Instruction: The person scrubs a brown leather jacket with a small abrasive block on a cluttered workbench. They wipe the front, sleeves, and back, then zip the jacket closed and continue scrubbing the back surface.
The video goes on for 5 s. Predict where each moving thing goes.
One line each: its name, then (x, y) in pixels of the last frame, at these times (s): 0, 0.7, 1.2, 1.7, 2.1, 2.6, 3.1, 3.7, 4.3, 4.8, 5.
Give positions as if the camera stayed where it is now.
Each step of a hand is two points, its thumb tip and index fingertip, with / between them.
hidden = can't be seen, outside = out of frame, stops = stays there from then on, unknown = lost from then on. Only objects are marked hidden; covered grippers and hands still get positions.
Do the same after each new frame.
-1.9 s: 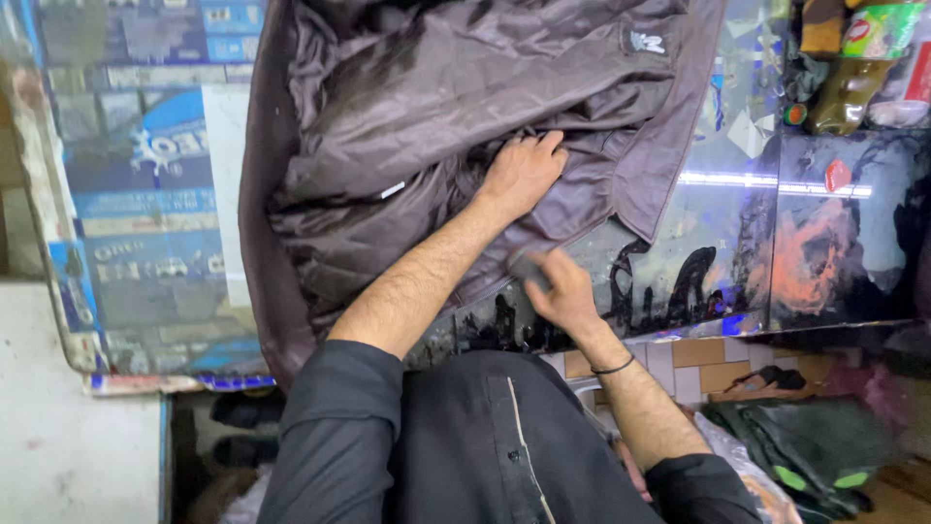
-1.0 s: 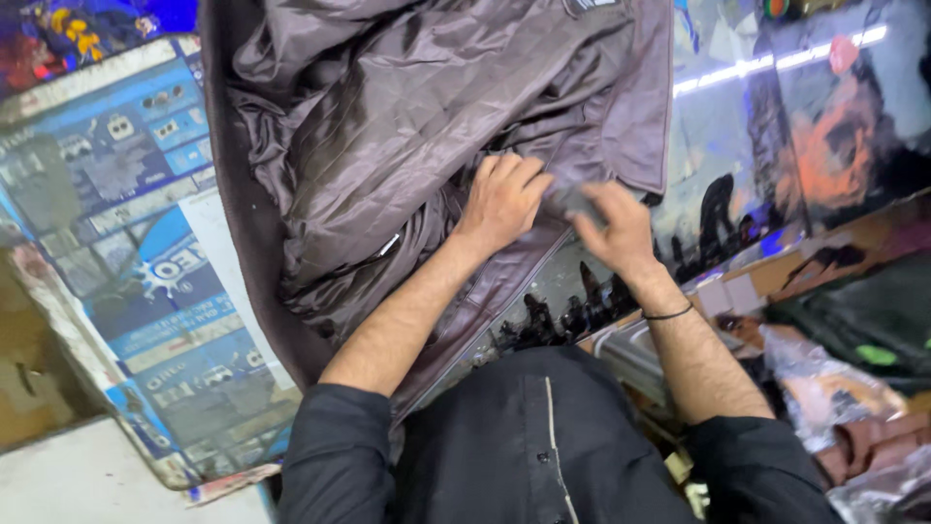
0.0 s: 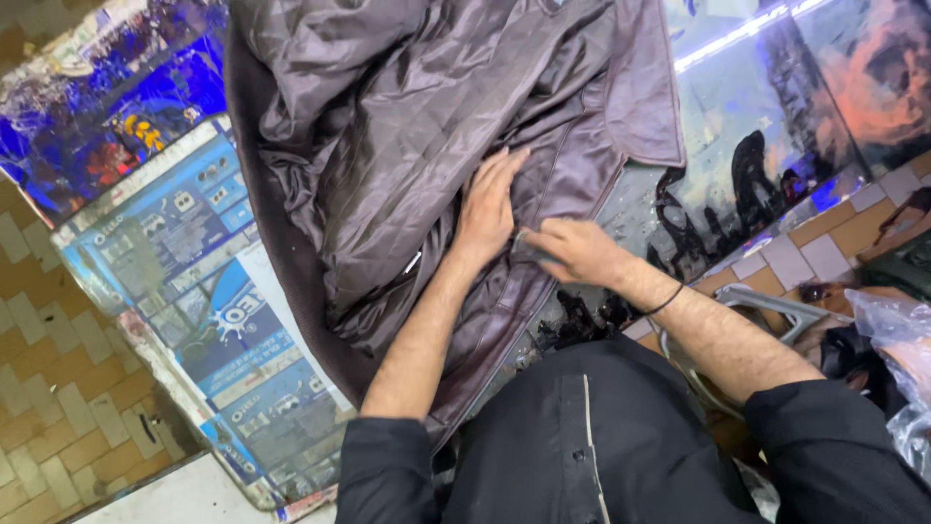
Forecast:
brown leather jacket: (429, 146) (423, 169) (423, 169) (423, 169) (439, 132) (420, 108) (412, 134) (425, 147) stops
small gray-green and orange abrasive sponge block: (528, 247) (518, 341) (535, 243) (577, 225) (662, 215) (659, 215) (558, 210) (512, 237) (546, 166) (489, 319) (492, 264)
left hand: (502, 185)/(524, 147) (493, 350)/(473, 293) (499, 357)/(470, 288) (493, 262)/(509, 225) (539, 123)/(544, 70) (561, 97)/(559, 67) (527, 278)/(494, 221) (509, 308)/(456, 240) (500, 303)/(462, 248) (456, 323)/(436, 283) (458, 328)/(434, 282)
right hand: (553, 227)/(544, 210) (542, 317)/(528, 300) (527, 264)/(527, 247) (582, 227)/(582, 209) (665, 206)/(676, 192) (657, 217)/(672, 197) (561, 217)/(567, 196) (510, 248)/(506, 225) (537, 188)/(541, 171) (502, 306)/(489, 283) (494, 291)/(487, 269)

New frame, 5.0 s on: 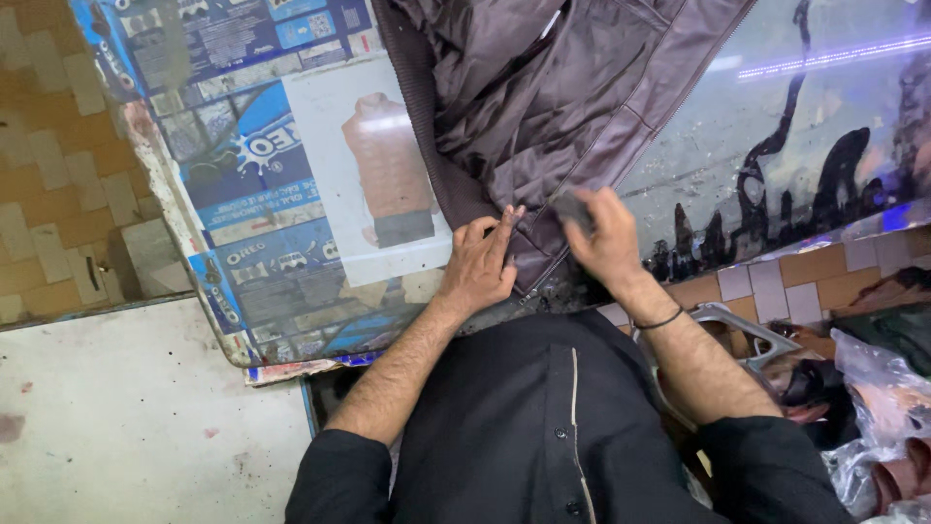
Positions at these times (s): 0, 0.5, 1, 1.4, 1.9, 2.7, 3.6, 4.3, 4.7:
brown leather jacket: (550, 61) (550, 61) (550, 61) (550, 61) (554, 73) (550, 87) (550, 87) (550, 87) (579, 58)
small gray-green and orange abrasive sponge block: (570, 208) (579, 247) (698, 123) (582, 259) (529, 258) (488, 279) (556, 289) (522, 292) (601, 238)
left hand: (508, 266)/(508, 209) (510, 269)/(508, 208) (512, 272)/(515, 215) (494, 251)/(486, 222) (472, 225)/(442, 184) (477, 241)/(450, 191) (483, 251)/(451, 204) (484, 255)/(464, 209) (485, 248)/(462, 200)
right hand: (561, 237)/(565, 212) (585, 256)/(579, 230) (680, 135)/(691, 107) (579, 276)/(581, 247) (533, 267)/(536, 245) (502, 286)/(483, 264) (562, 300)/(552, 277) (540, 296)/(525, 266) (598, 246)/(608, 226)

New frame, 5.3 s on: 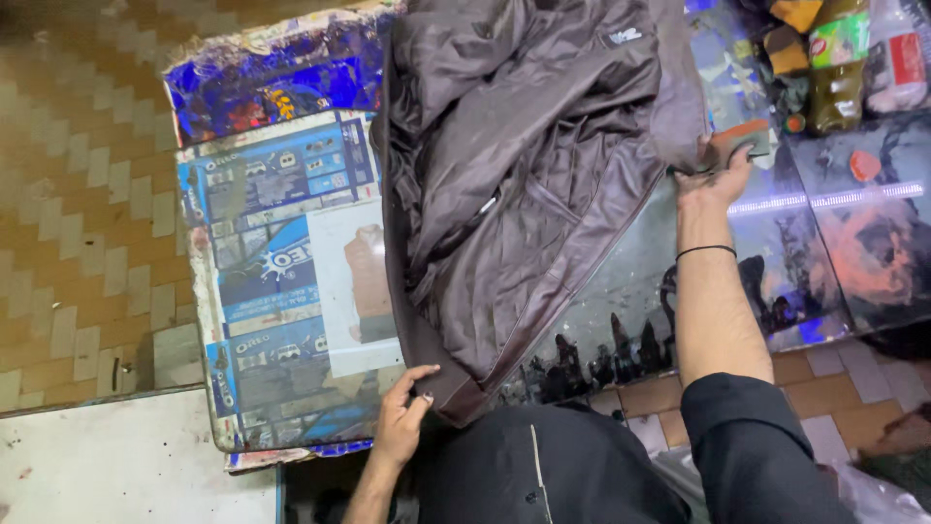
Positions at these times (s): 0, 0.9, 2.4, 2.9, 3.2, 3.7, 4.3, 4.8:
brown leather jacket: (531, 167) (428, 272) (346, 117) (359, 147) (394, 179) (416, 254) stops
small gray-green and orange abrasive sponge block: (740, 143) (666, 327) hidden hidden (633, 145) (657, 210) (605, 186) (619, 183)
left hand: (425, 394)/(433, 368) (358, 426)/(377, 383) (305, 205)/(324, 194) (389, 301)/(369, 304) (412, 324)/(380, 317) (512, 275)/(514, 253) (591, 239)/(596, 212) (586, 250)/(595, 216)
right hand: (751, 144)/(727, 132) (675, 331)/(647, 326) unknown

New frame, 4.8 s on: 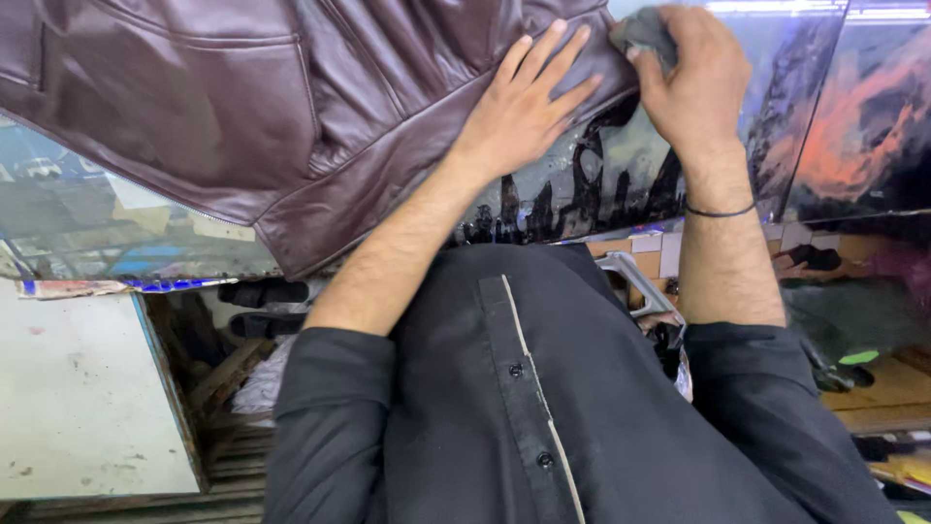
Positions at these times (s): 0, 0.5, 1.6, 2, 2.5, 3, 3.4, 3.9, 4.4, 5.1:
small gray-green and orange abrasive sponge block: (647, 35) (648, 69) (498, 191) (554, 159) (551, 93) (498, 174) (514, 107) (660, 150) (858, 144) (928, 104)
left hand: (563, 130)/(593, 82) (392, 251)/(397, 209) (380, 241)/(370, 209) (382, 248)/(375, 210) (345, 265)/(322, 221) (332, 253)/(309, 209) (326, 249)/(302, 207) (481, 367)/(509, 343) (685, 500)/(683, 521) (691, 468)/(667, 477)
right hand: (660, 70)/(673, 40) (654, 91)/(663, 58) (521, 200)/(511, 180) (612, 145)/(596, 128) (543, 120)/(540, 105) (542, 172)/(526, 152) (536, 104)/(526, 88) (656, 165)/(667, 139) (849, 161)/(877, 138) outside

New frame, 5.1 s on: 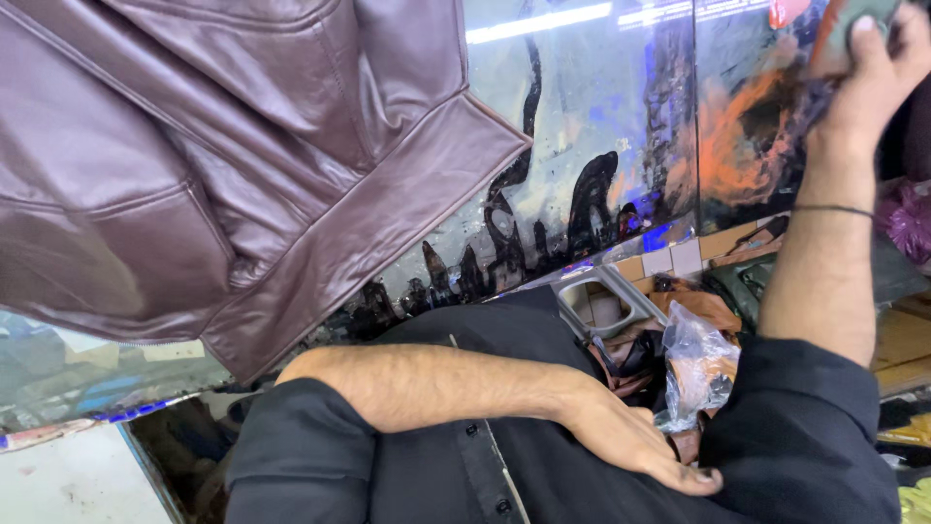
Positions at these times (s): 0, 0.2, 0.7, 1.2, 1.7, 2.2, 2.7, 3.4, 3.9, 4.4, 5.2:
small gray-green and orange abrasive sponge block: (851, 32) (818, 82) (772, 106) (734, 110) (826, 32) (825, 9) (818, 40) (810, 83) (799, 93) (751, 108) (775, 95)
left hand: (705, 480)/(698, 480) (719, 489)/(694, 491) (683, 498)/(666, 508) (624, 499)/(639, 506) (686, 522)/(699, 507) outside outside/(666, 513) (701, 493)/(683, 488) (655, 510)/(659, 510) (653, 511)/(667, 514) (645, 504)/(641, 496)
right hand: (858, 30)/(858, 12) (841, 76)/(823, 60) (794, 123)/(793, 104) (777, 118)/(760, 103) (805, 52)/(827, 26) (825, 12)/outside outside (800, 111)/(803, 92) (815, 111)/(804, 95) (792, 101)/(777, 90) (759, 103)/(775, 78)

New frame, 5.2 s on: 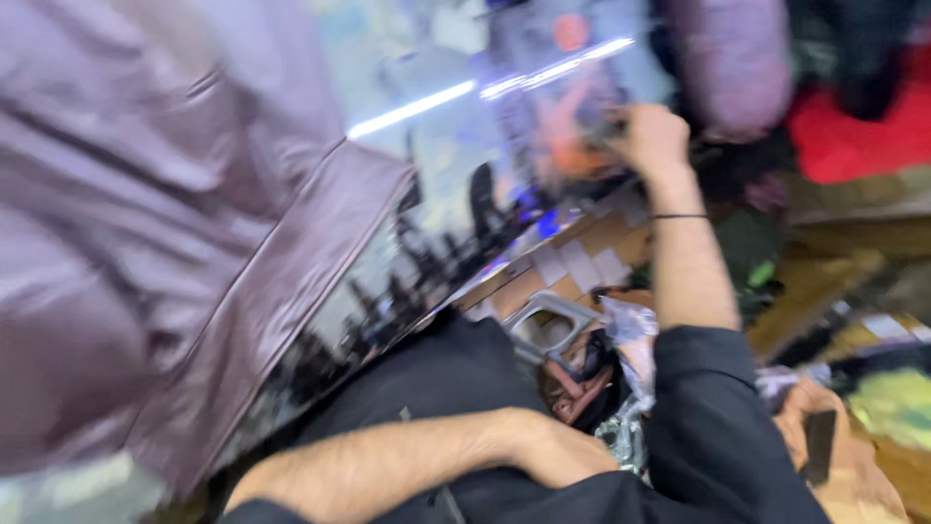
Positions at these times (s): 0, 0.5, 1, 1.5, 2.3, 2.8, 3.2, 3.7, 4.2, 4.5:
small gray-green and orange abrasive sponge block: (617, 124) (612, 113) (441, 239) (228, 397) (264, 442) (277, 424) (284, 437) (331, 434) (210, 443) (219, 451)
left hand: (607, 510)/(607, 506) (379, 338)/(385, 317) (203, 395)/(173, 381) (187, 388)/(143, 370) (180, 395)/(138, 381) (203, 437)/(218, 414) (190, 445)/(217, 422) (192, 435)/(207, 410) (179, 463)/(188, 438) (154, 454)/(163, 431)
right hand: (608, 132)/(613, 111) (625, 109)/(627, 99) unknown

